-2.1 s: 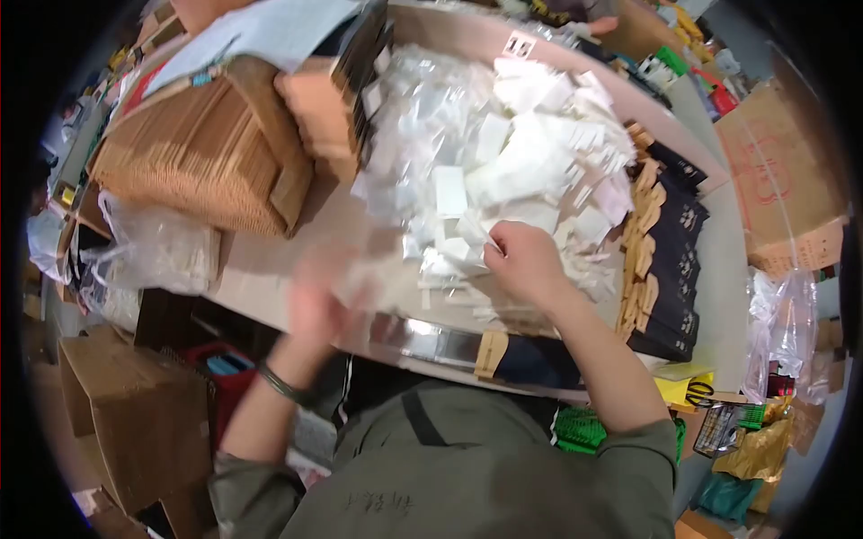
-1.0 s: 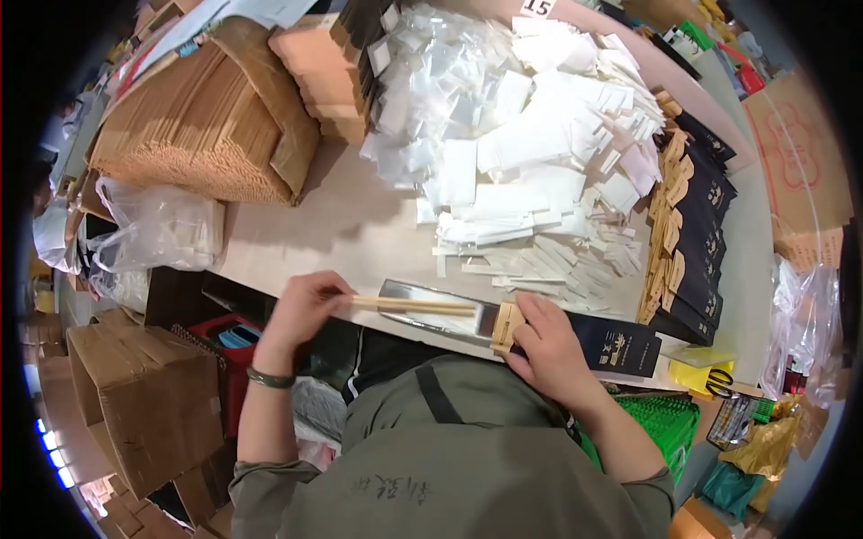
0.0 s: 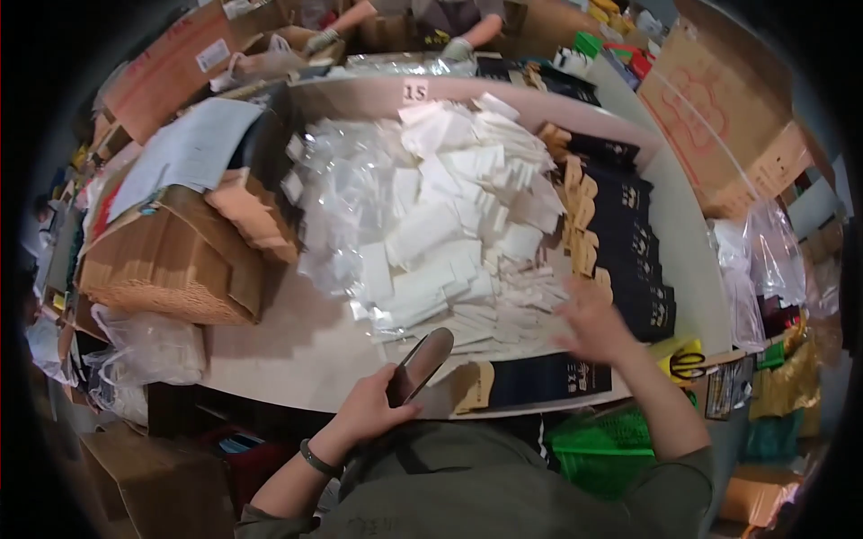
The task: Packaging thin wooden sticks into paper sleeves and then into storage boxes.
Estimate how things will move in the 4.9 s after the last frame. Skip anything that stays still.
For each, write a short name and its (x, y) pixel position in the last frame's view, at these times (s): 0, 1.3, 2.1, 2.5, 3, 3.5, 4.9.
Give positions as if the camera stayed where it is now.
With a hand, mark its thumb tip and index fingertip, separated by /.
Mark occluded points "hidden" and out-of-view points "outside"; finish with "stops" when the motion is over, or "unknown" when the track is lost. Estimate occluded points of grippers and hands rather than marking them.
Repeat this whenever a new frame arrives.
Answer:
metal scoop guide: (419, 367) (352, 394) (352, 394) (352, 394) (352, 394) (352, 394) (418, 368)
navy paper sleeve: (537, 379) (537, 379) (537, 379) (537, 379) (537, 379) (521, 392) hidden
pair of wooden chopsticks: hidden hidden hidden hidden (168, 242) (362, 381) hidden
white napkin and small packets: hidden hidden (386, 360) (382, 397) (371, 384) (371, 384) hidden
left hand: (417, 410)/(402, 385) (356, 301)/(336, 269) (375, 399)/(368, 391) (178, 239)/(176, 227) (162, 282)/(161, 279) (317, 380)/(314, 379) (392, 408)/(382, 379)
right hand: (548, 345)/(557, 315) (441, 351)/(445, 342) (407, 364)/(410, 360) (408, 403)/(406, 393) outside/(412, 536) (450, 416)/(445, 390) (472, 390)/(491, 384)

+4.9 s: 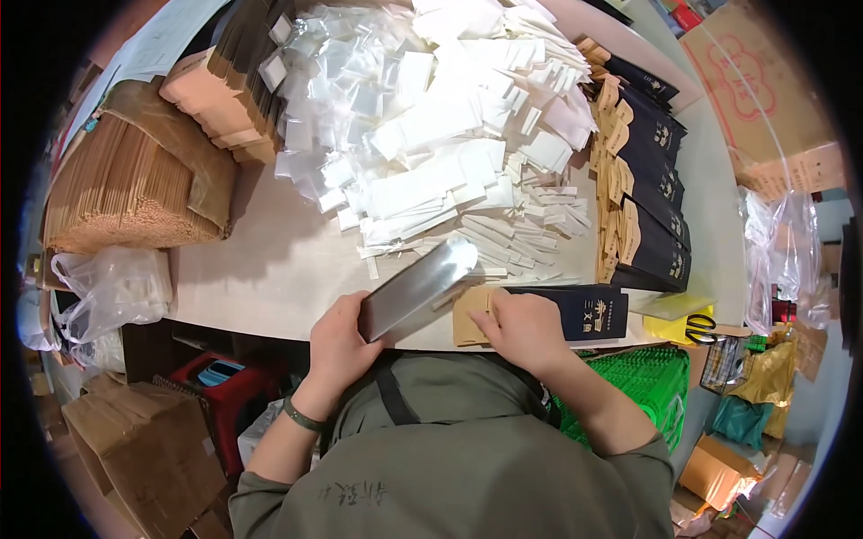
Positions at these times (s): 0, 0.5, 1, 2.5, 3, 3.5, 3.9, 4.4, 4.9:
metal scoop guide: (417, 288) (396, 327) (367, 321) (367, 321) (367, 321) (367, 321) (367, 321) (397, 248) (420, 296)
navy paper sleeve: (553, 314) (540, 318) (520, 321) (520, 321) (520, 321) (531, 317) (524, 318) (670, 256) hidden
pair of wooden chopsticks: hidden hidden hidden hidden hidden (349, 315) (397, 280) hidden hidden
white napkin and small packets: hidden hidden hidden (375, 279) (368, 314) (378, 316) (399, 299) hidden hidden
left hand: (381, 333)/(370, 298) (384, 327)/(381, 269) (340, 206)/(336, 182) (293, 281)/(280, 253) (133, 150)/(131, 139) (294, 322)/(293, 319) (392, 301)/(389, 280) (370, 314)/(355, 294) (384, 343)/(377, 309)
right hand: (475, 316)/(497, 311) (443, 293)/(451, 289) (479, 258)/(481, 249) (413, 297)/(416, 292) (389, 318)/(391, 309) (456, 349)/(458, 324) (441, 336)/(438, 306) (571, 250)/(584, 240) (465, 323)/(486, 318)

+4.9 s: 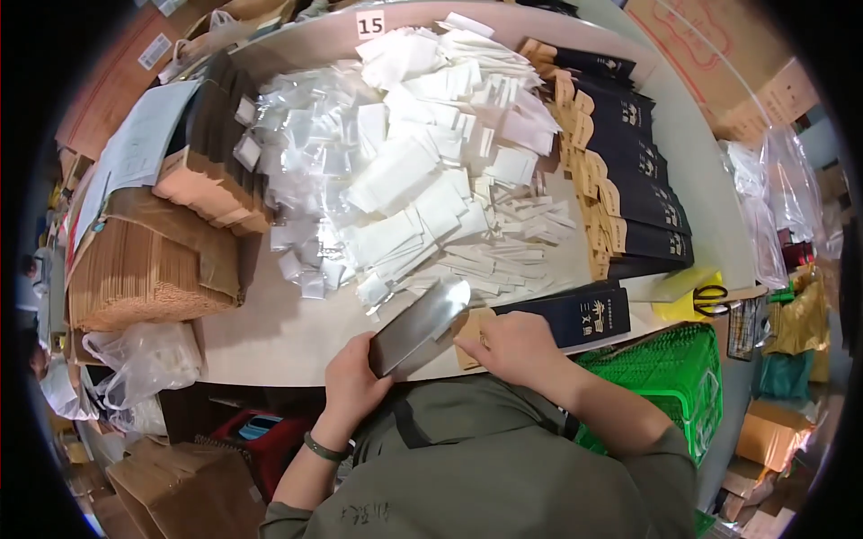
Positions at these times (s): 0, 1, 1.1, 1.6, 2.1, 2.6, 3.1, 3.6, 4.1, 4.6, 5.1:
metal scoop guide: (419, 327) (366, 360) (366, 360) (366, 360) (366, 360) (366, 360) (366, 360) (397, 350) (526, 392) (413, 355) (351, 367)
navy paper sleeve: (553, 321) (509, 334) (509, 334) (509, 334) (509, 334) (509, 334) (516, 335) (526, 328) hidden hidden hidden
navy paper sleeve: hidden hidden hidden hidden hidden hidden hidden hidden (539, 327) (532, 322) (485, 346)
pair of wooden chopsticks: hidden hidden hidden hidden hidden (236, 313) (418, 351) hidden hidden hidden hidden
white napkin and small packets: hidden hidden hidden (383, 239) (389, 292) (377, 356) (413, 339) hidden hidden hidden hidden
left hand: (397, 376)/(386, 345) (319, 285)/(310, 274) (323, 301)/(321, 292) (210, 286)/(201, 278) (153, 235)/(155, 239) (237, 366)/(240, 361) (394, 357)/(393, 349) (413, 359)/(394, 315) (470, 410)/(476, 381) (392, 385)/(389, 339) (339, 275)/(324, 261)
right hand: (467, 346)/(487, 337) (485, 291)/(491, 282) (483, 286)/(490, 278) (410, 242)/(412, 237) (413, 275)/(421, 275) (405, 367)/(406, 349) (457, 370)/(451, 345) (452, 364)/(440, 350) (474, 352)/(476, 329) (457, 339)/(467, 340) (492, 273)/(498, 267)

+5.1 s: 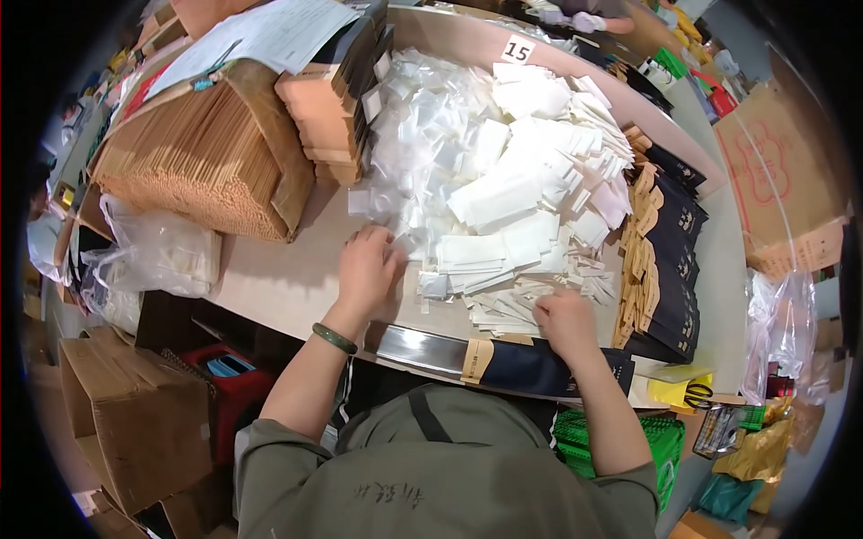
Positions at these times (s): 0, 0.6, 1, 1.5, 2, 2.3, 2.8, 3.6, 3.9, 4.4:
metal scoop guide: (418, 349) (418, 349) (418, 349) (418, 349) (418, 349) (418, 349) (536, 362) (462, 355) (430, 347) (430, 347)
pair of wooden chopsticks: hidden hidden hidden (294, 242) (443, 353) hidden hidden hidden hidden hidden
white napkin and small packets: hidden (466, 252) (445, 297) (407, 345) (443, 338) hidden hidden hidden hidden hidden
left hand: (400, 257)/(390, 238) (337, 261)/(334, 248) (236, 141)/(235, 132) (261, 292)/(267, 295) (427, 348)/(425, 336) (460, 372)/(451, 325) (470, 406)/(473, 379) (437, 355)/(444, 310) (415, 281)/(407, 266) (366, 287)/(359, 262)
right hand: (536, 310)/(542, 307) (498, 256)/(495, 255) (474, 287)/(483, 286) (431, 365)/(436, 355) (467, 382)/(471, 355) (476, 372)/(477, 343) (549, 376)/(554, 349) (462, 340)/(462, 336) (477, 318)/(480, 312) (482, 267)/(485, 265)

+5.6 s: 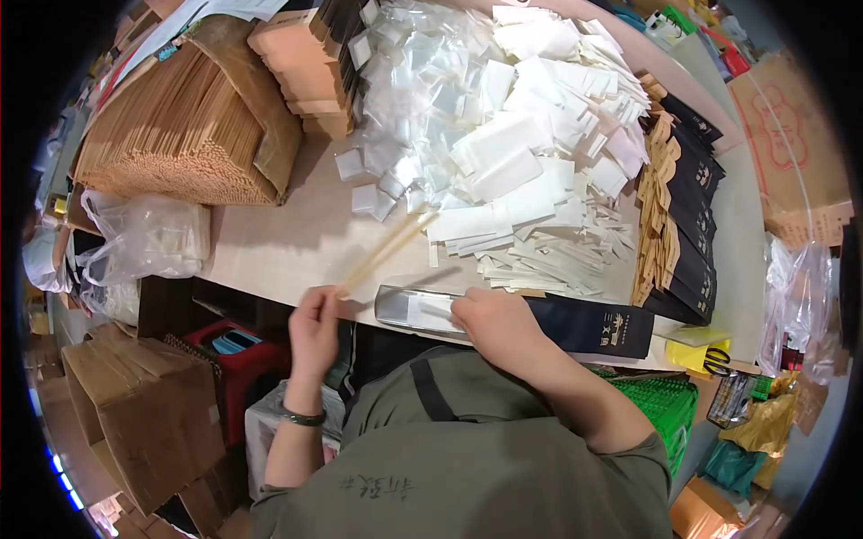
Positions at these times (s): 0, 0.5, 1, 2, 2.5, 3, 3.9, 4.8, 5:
metal scoop guide: (421, 311) (421, 311) (470, 307) (467, 324) (422, 309) stops
navy paper sleeve: (573, 326) (576, 323) (605, 324) hidden hidden hidden hidden hidden hidden
navy paper sleeve: hidden hidden hidden (596, 320) (562, 323) (562, 323) (562, 323) (573, 326) (566, 323)
pair of wooden chopsticks: (384, 252) (459, 316) hidden hidden hidden hidden hidden hidden hidden
pair of wooden chopsticks: hidden hidden hidden hidden hidden hidden hidden (378, 309) (440, 311)
white napkin and small packets: (431, 313) (456, 303) hidden hidden hidden hidden hidden hidden hidden
white napkin and small packets: hidden hidden hidden hidden hidden (457, 219) (400, 305) (412, 307) (441, 307)
left hand: (330, 291)/(335, 291) (429, 313)/(426, 307) (460, 328)/(463, 283) (431, 345)/(448, 298) (362, 210)/(361, 182) (365, 215)/(360, 202) (205, 105)/(203, 105) (319, 307)/(318, 308) (409, 312)/(408, 305)
right hand: (451, 324)/(464, 320) (492, 341)/(495, 314) (496, 337)/(489, 318) (502, 313)/(511, 316) (542, 271)/(542, 262) (480, 234)/(482, 227) (427, 319)/(432, 303) (492, 349)/(498, 327) (479, 343)/(485, 321)

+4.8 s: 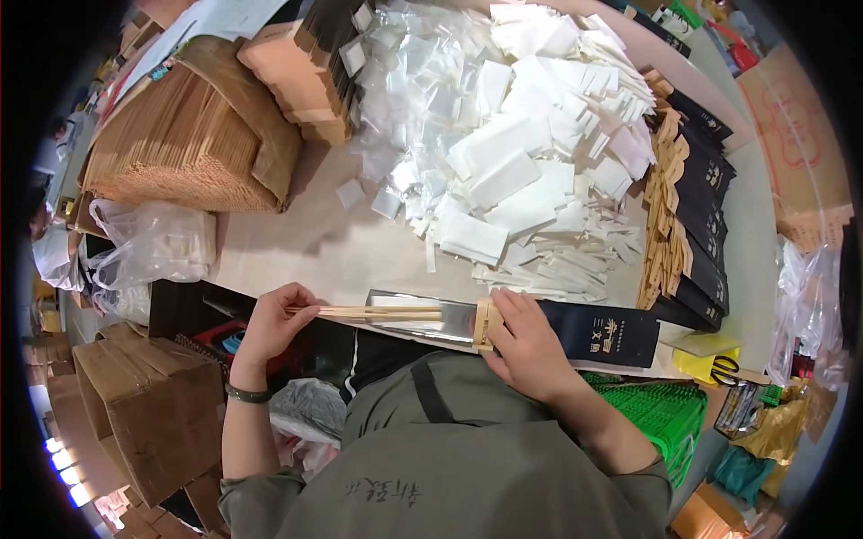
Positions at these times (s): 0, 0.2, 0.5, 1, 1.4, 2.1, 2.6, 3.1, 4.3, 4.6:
metal scoop guide: (422, 317) (422, 317) (422, 317) (452, 267) (555, 348) (458, 327) (428, 317) stops
navy paper sleeve: (573, 331) (565, 329) (561, 326) (688, 315) stops
navy paper sleeve: hidden hidden hidden (576, 328) (596, 333) (589, 331) (553, 333) (553, 333) (580, 334) (579, 335)
pair of wooden chopsticks: (378, 313) (439, 315) (453, 301) hidden hidden hidden hidden hidden hidden hidden
pair of wooden chopsticks: hidden hidden hidden hidden hidden hidden hidden hidden (176, 161) (395, 313)
white napkin and small packets: (410, 311) (439, 311) hidden hidden hidden hidden hidden hidden hidden hidden
white napkin and small packets: hidden hidden hidden hidden hidden hidden hidden (458, 232) (415, 310) (415, 310)
left hand: (319, 311)/(319, 312) (407, 316)/(407, 309) (446, 302)/(447, 290) (430, 322)/(416, 295) (499, 381)/(505, 353) (416, 345)/(429, 301) (394, 219)/(381, 192) (409, 313)/(400, 315) (190, 229)/(201, 226) (339, 309)/(340, 306)
right hand: (491, 354)/(496, 332) (477, 348)/(483, 326) (476, 333)/(479, 306) (568, 290)/(581, 271) (533, 336)/(533, 316) (494, 322)/(502, 324) (561, 280)/(567, 276) (497, 244)/(499, 238) (477, 336)/(483, 314) (492, 352)/(504, 333)

